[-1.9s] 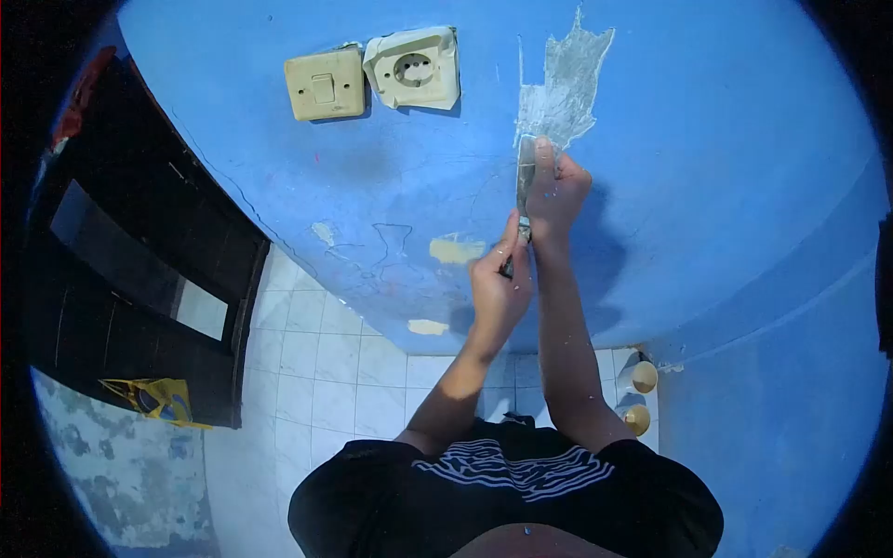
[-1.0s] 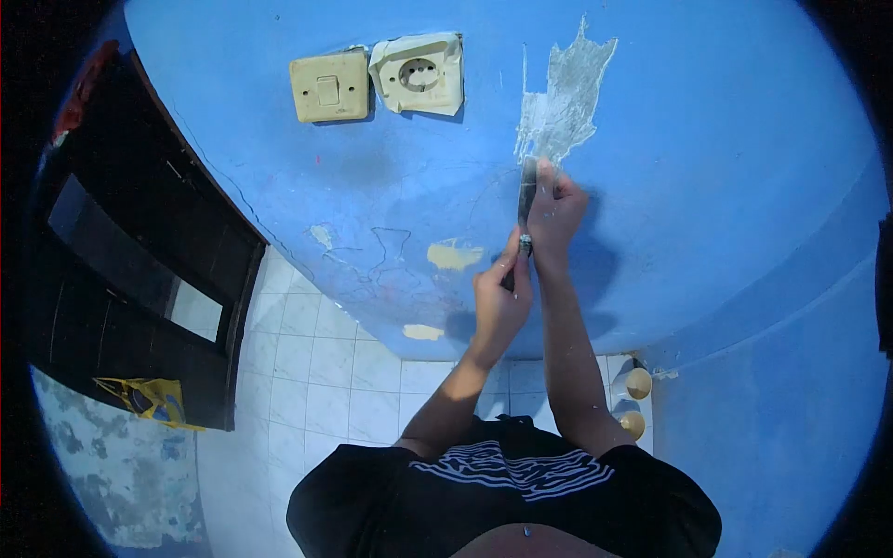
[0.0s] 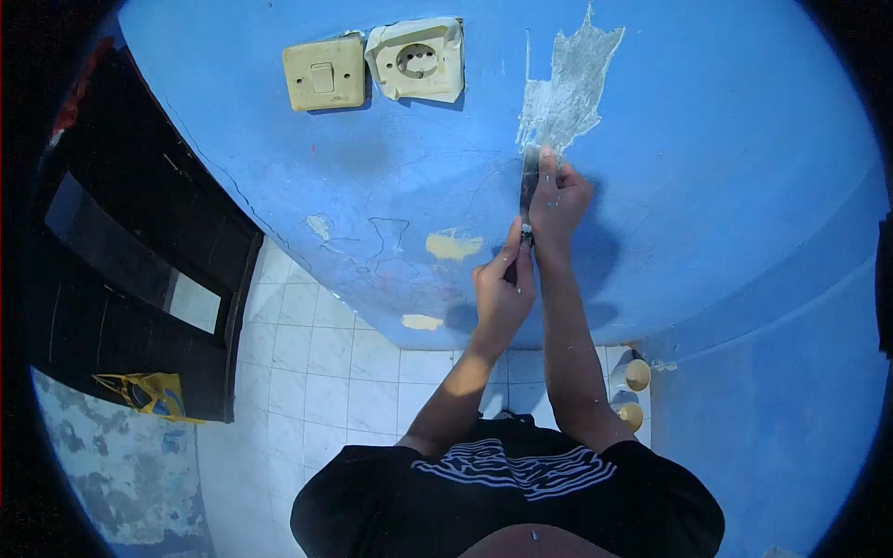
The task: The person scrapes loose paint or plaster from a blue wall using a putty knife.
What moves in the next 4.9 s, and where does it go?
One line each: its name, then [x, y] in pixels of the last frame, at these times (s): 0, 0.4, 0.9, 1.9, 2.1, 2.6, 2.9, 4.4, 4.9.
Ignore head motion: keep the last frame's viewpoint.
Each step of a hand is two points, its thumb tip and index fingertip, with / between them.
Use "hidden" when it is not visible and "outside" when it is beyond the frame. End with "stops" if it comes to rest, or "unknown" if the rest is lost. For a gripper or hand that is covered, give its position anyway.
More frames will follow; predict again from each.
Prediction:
metal putty knife with dark handle: [526, 208] [529, 205] [527, 202] [517, 224] [519, 221] [510, 216] [509, 219] [518, 187] [510, 217]
left hand: [524, 249]/[519, 219] [526, 244]/[522, 215] [522, 240]/[517, 211] [515, 257]/[508, 230] [517, 257]/[511, 229] [504, 253]/[499, 227] [502, 259]/[500, 231] [513, 226]/[508, 193] [506, 251]/[500, 224]
right hand: [548, 149]/[538, 183] [551, 140]/[541, 179] [545, 148]/[538, 182] [533, 173]/[522, 198] [534, 171]/[523, 194] [525, 169]/[511, 183] [529, 170]/[513, 191] [534, 128]/[527, 159] [524, 162]/[515, 188]

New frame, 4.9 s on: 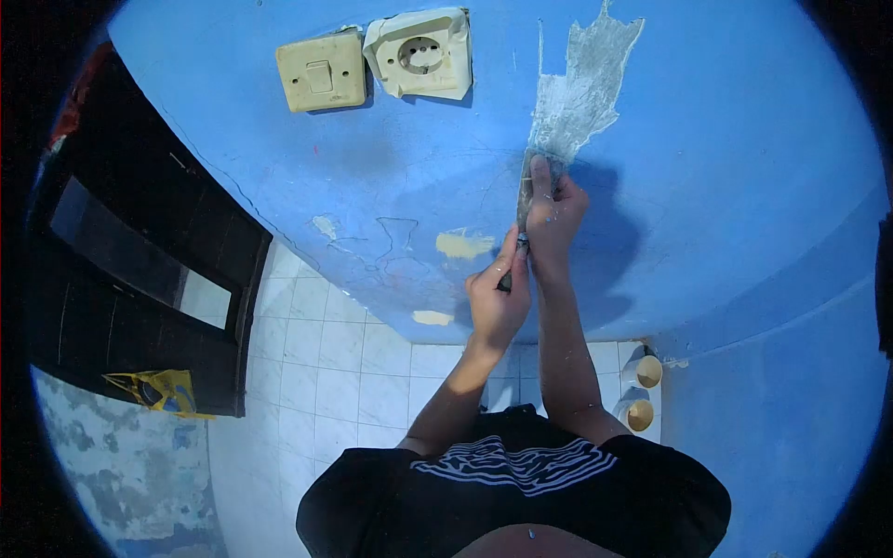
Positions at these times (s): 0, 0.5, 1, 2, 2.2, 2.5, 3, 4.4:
metal putty knife with dark handle: [523, 219] [527, 193] [530, 210] [525, 218] [526, 212] [535, 187] [530, 211] [545, 191]
left hand: [518, 255]/[513, 226] [519, 231]/[514, 198] [525, 251]/[518, 220] [520, 255]/[514, 225] [517, 250]/[513, 223] [531, 228]/[527, 197] [529, 246]/[524, 217] [540, 233]/[534, 203]
right hand: [538, 161]/[528, 188] [549, 133]/[535, 164] [547, 150]/[535, 181] [540, 161]/[528, 177] [543, 151]/[530, 169] [551, 125]/[545, 156] [542, 148]/[533, 177] [563, 129]/[556, 170]

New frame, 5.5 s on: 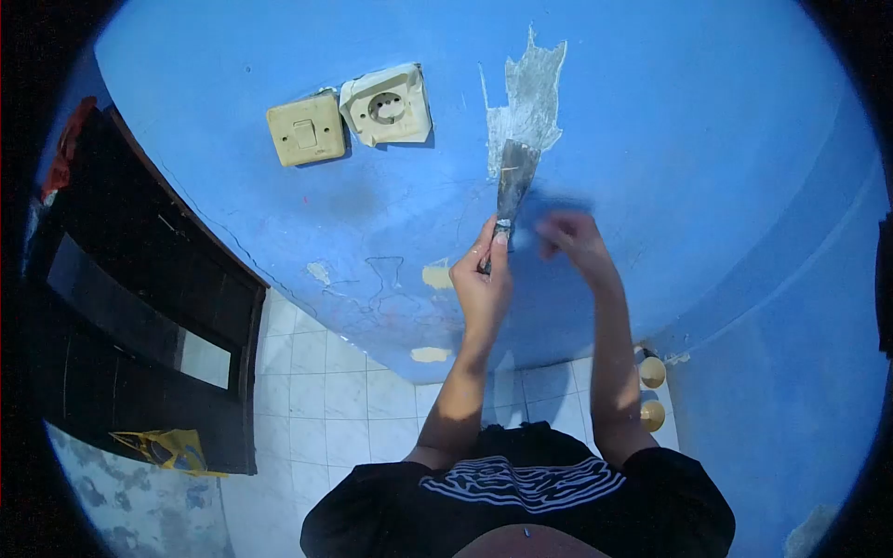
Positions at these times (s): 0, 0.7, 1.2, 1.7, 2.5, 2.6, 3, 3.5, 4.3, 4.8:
metal putty knife with dark handle: [507, 204] [515, 187] [513, 197] [489, 196] [495, 188] [492, 198] [504, 184] [491, 191] [510, 179] [506, 167]
left hand: [499, 238]/[491, 218] [515, 222]/[500, 193] [512, 223]/[498, 194] [477, 224]/[472, 190] [482, 215]/[479, 182] [478, 221]/[476, 186] [485, 215]/[484, 183] [479, 216]/[477, 184] [505, 210]/[502, 184] [499, 196]/[500, 168]
right hand: [545, 224]/[546, 240] [566, 443]/[560, 437] [576, 428]/[575, 434] [557, 454]/[562, 457] [554, 456]/[561, 455] [553, 456]/[560, 454] [569, 423]/[574, 418] [552, 230]/[545, 226] [517, 115]/[516, 142] [512, 98]/[512, 127]

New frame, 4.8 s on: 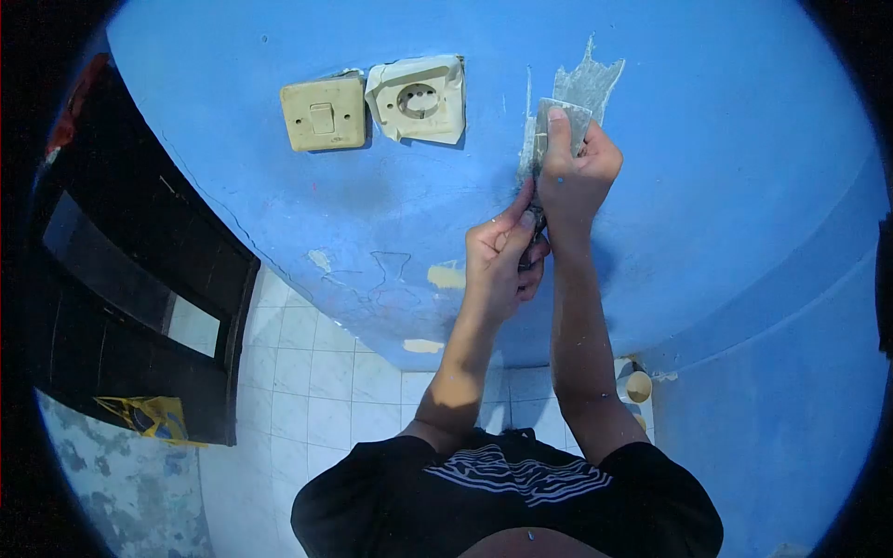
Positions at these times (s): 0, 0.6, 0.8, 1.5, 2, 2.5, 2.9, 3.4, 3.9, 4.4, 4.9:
metal putty knife with dark handle: [540, 184] [539, 142] [544, 83] [538, 209] [539, 204] [546, 204] [546, 198] [543, 198] [547, 201] [548, 199] [554, 197]
left hand: [528, 214]/[531, 182] [527, 167]/[532, 135] [533, 115]/[536, 81] [531, 243]/[526, 202] [537, 245]/[532, 212] [545, 249]/[537, 213] [544, 237]/[538, 202] [541, 240]/[536, 206] [547, 243]/[539, 206] stops
right hand: [559, 112]/[553, 142] [561, 56]/[553, 82] outside/[552, 22] [554, 134]/[542, 147] [562, 127]/[551, 160] [561, 129]/[553, 167] [562, 118]/[567, 165] [562, 122]/[565, 168] [565, 119]/[562, 164] [561, 124]/[562, 172] [564, 121]/[568, 171]

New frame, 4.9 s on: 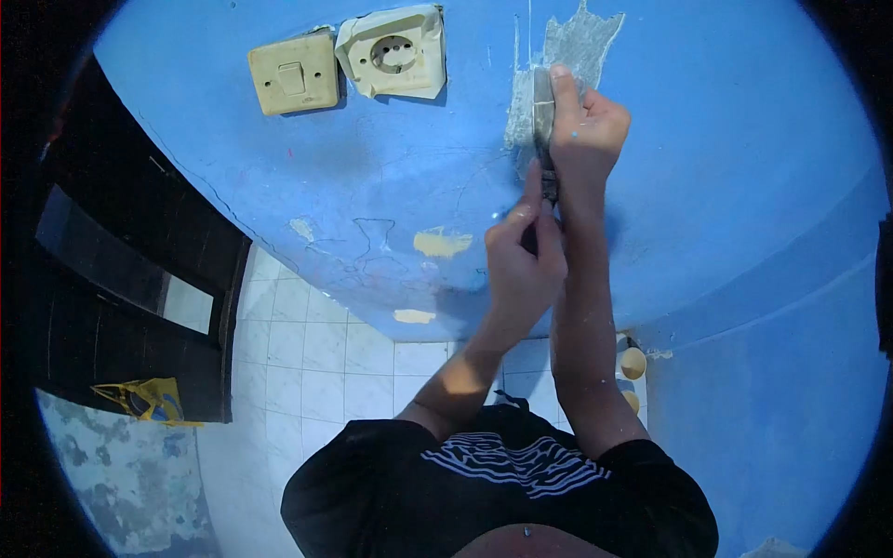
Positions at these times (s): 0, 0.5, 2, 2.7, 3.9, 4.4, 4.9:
left hand: [541, 209]/[533, 168] [533, 195]/[527, 156] [550, 202]/[539, 163] [546, 201]/[539, 162] [538, 194]/[532, 156] [534, 188]/[529, 148] [544, 184]/[536, 146]
right hand: [557, 76]/[561, 131] [556, 63]/[557, 110] [562, 69]/[564, 112] [560, 64]/[559, 105] [554, 58]/[560, 105] [552, 50]/[566, 109] [556, 49]/[565, 105]

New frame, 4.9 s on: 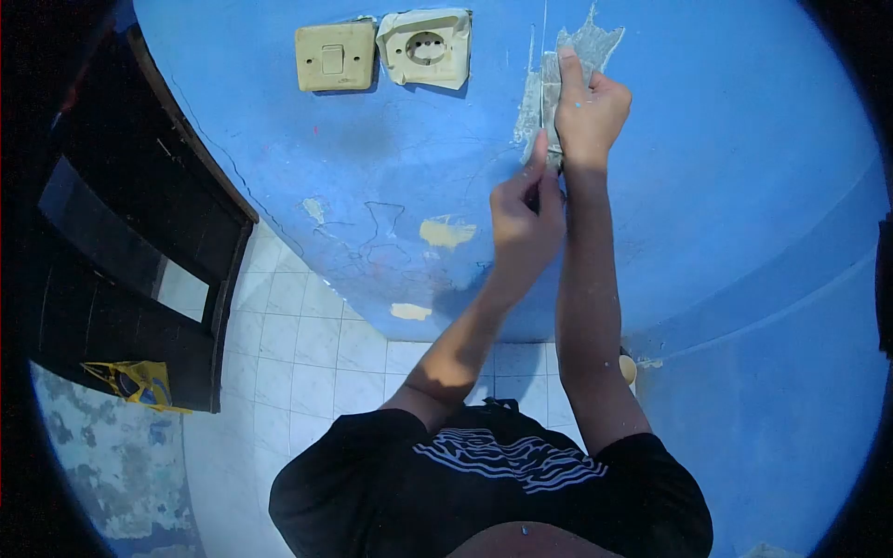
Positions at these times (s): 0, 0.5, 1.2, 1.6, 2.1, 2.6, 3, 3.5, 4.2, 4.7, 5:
left hand: [550, 169]/[543, 137] [540, 164]/[537, 134] [550, 166]/[544, 134] [544, 169]/[539, 139] [547, 163]/[541, 132] [547, 174]/[540, 140] [549, 164]/[542, 132] [553, 162]/[548, 131] [535, 178]/[529, 145] [548, 167]/[541, 118] [540, 173]/[534, 129]
right hand: [566, 54]/[570, 103] [564, 51]/[563, 91] [569, 53]/[571, 92] [569, 50]/[568, 97] [572, 53]/[572, 98] [568, 63]/[570, 99] [571, 53]/[567, 87] [575, 45]/[576, 92] [556, 84]/[560, 122] [569, 73]/[560, 107] [559, 89]/[547, 107]

